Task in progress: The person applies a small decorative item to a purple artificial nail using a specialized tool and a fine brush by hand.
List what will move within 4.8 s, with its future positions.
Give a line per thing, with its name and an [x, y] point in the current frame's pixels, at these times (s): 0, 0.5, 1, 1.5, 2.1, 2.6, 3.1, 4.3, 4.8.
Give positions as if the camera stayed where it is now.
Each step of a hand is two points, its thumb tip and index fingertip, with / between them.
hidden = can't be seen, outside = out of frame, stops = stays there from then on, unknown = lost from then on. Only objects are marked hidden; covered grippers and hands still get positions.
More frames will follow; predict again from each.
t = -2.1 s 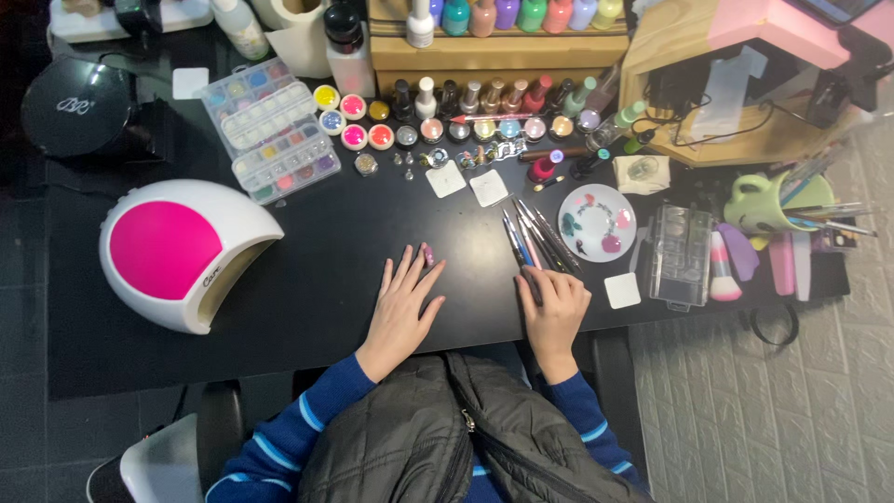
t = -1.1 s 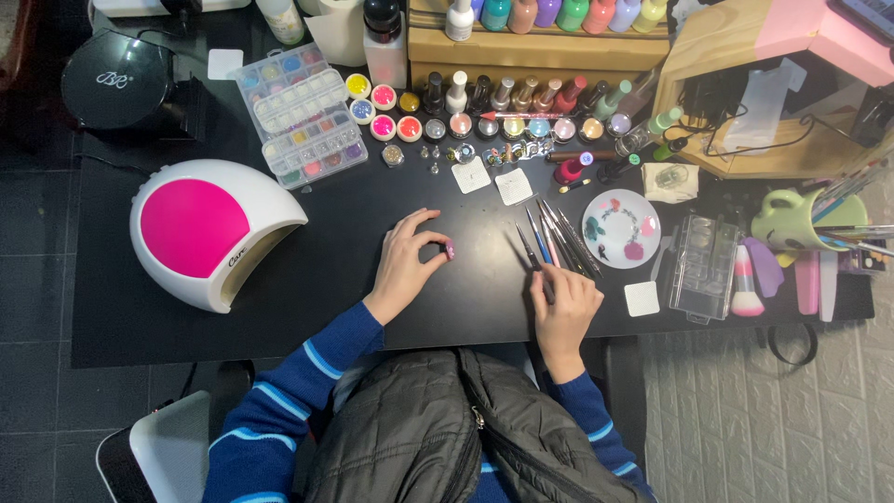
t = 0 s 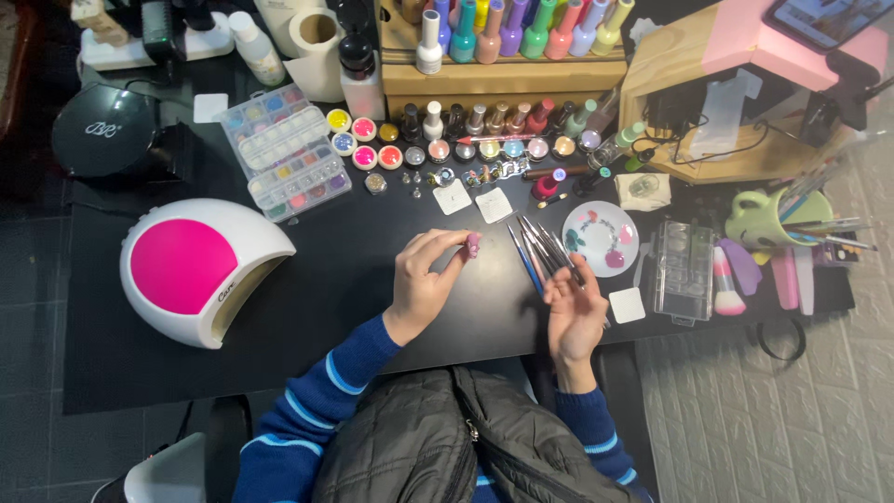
purple artificial nail: [474, 245] [507, 277] [499, 277] stops
fine liner brush with crystal handle: [564, 260] [666, 299] [637, 272] [640, 274] [647, 275] [647, 273] [641, 274] [646, 281] [648, 286]
left hand: [472, 247]/[476, 239] [506, 276]/[515, 274] [501, 274]/[509, 277] stops
right hand: [595, 287]/[575, 256] [665, 281]/[648, 276] [625, 259]/[618, 262] [629, 261]/[621, 263] [631, 260]/[625, 266] [629, 258]/[624, 267] [630, 260]/[621, 266] [636, 266]/[624, 270] [637, 269]/[627, 272]

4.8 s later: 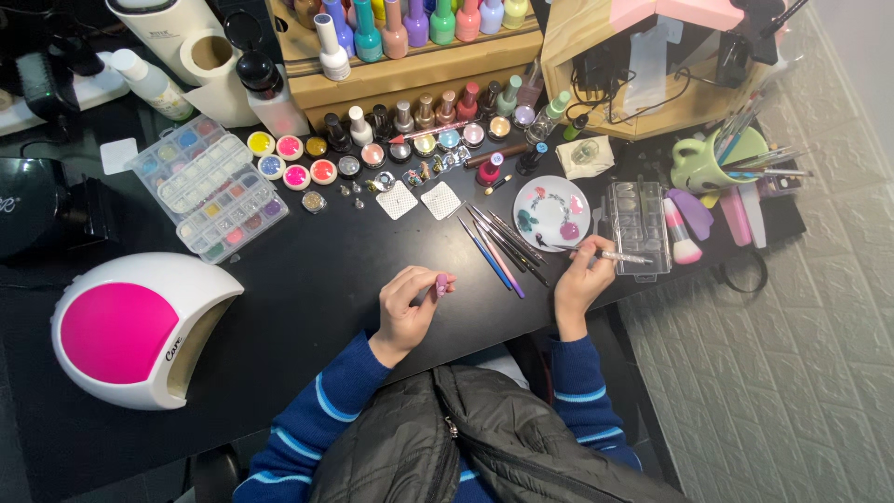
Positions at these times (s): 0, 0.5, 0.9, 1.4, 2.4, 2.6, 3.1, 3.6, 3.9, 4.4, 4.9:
purple artificial nail: [441, 284] [435, 276] [439, 257] [410, 231] [385, 238] [392, 238] [385, 236] [388, 241] [394, 241] [391, 241] [401, 242]
fine liner brush with crystal handle: [602, 254] [596, 260] [577, 241] [516, 208] [495, 178] [503, 179] [514, 192] [519, 188] [518, 189] [533, 204] [524, 209]
left hand: [446, 278]/[452, 279] [439, 273]/[445, 271] [448, 256]/[455, 258] [407, 237]/[427, 238] [388, 235]/[408, 241] [390, 233]/[403, 233] [387, 231]/[404, 232] [392, 231]/[407, 238] [391, 229]/[405, 234] [395, 229]/[409, 233] [401, 236]/[409, 238]
right hand: [589, 240]/[580, 244] [591, 242]/[583, 225] [545, 215]/[545, 210] [474, 194]/[464, 177] [461, 191]/[437, 208] [467, 187]/[440, 203] [466, 201]/[440, 221] [471, 201]/[447, 218] [465, 202]/[442, 222] [484, 214]/[455, 227] [459, 224]/[443, 234]

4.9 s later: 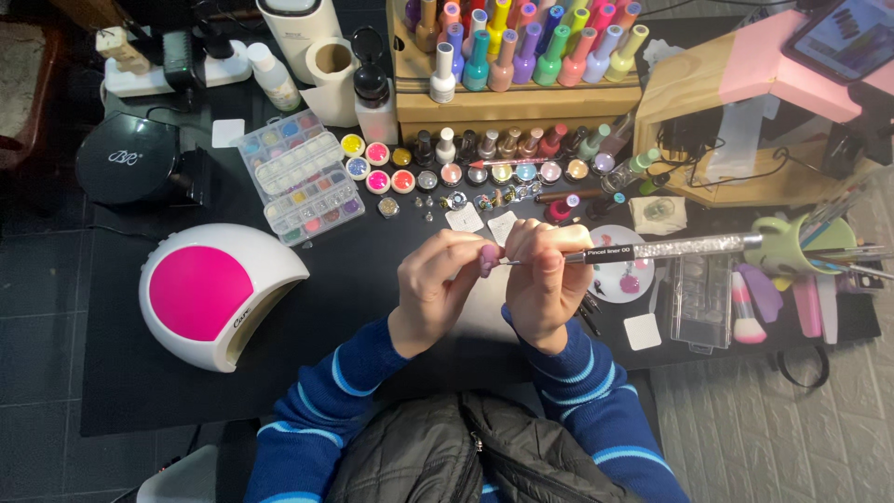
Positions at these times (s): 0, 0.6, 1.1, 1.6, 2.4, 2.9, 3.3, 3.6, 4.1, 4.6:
purple artificial nail: [487, 260] [486, 265] [486, 268] [521, 294] [529, 300] stops
fine liner brush with crystal handle: [622, 253] [616, 248] [638, 247] [661, 305] [661, 312] [656, 324] [661, 325] [675, 327] [684, 324] [677, 304]
left hand: [489, 254]/[496, 258] [488, 259]/[497, 257] [488, 261]/[496, 262] [523, 289]/[531, 290] [536, 298]/[542, 293] stops
right hand: [553, 254]/[531, 260] [542, 257]/[518, 263] [565, 247]/[548, 252] [627, 282]/[626, 286] [628, 289]/[628, 294] [620, 301]/[622, 299] [622, 303]/[623, 302] [632, 301]/[630, 299] [641, 298]/[635, 297] [635, 276]/[627, 273]

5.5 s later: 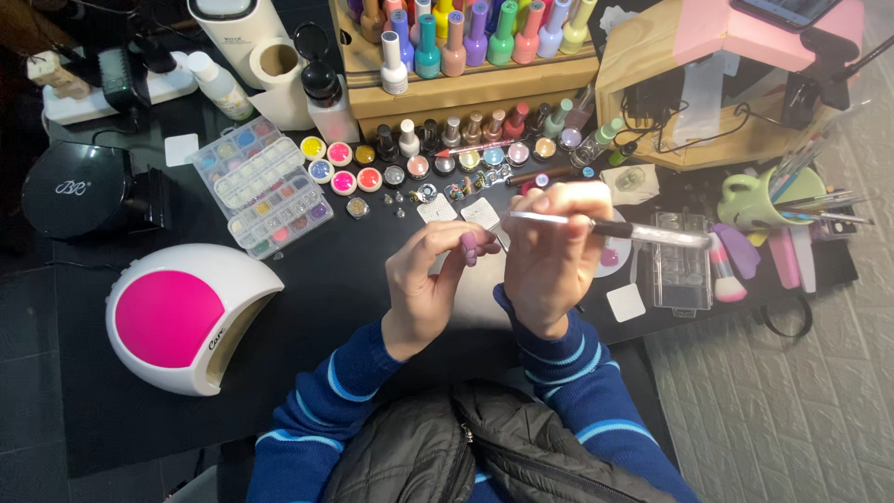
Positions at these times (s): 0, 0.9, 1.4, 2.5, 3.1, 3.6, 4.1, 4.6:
fine liner brush with crystal handle: [615, 229] [603, 224] [606, 236] [601, 247] stops
right hand: [580, 216]/[552, 204] [558, 235]/[517, 237] [555, 250]/[512, 249] [521, 254]/[498, 255] stops

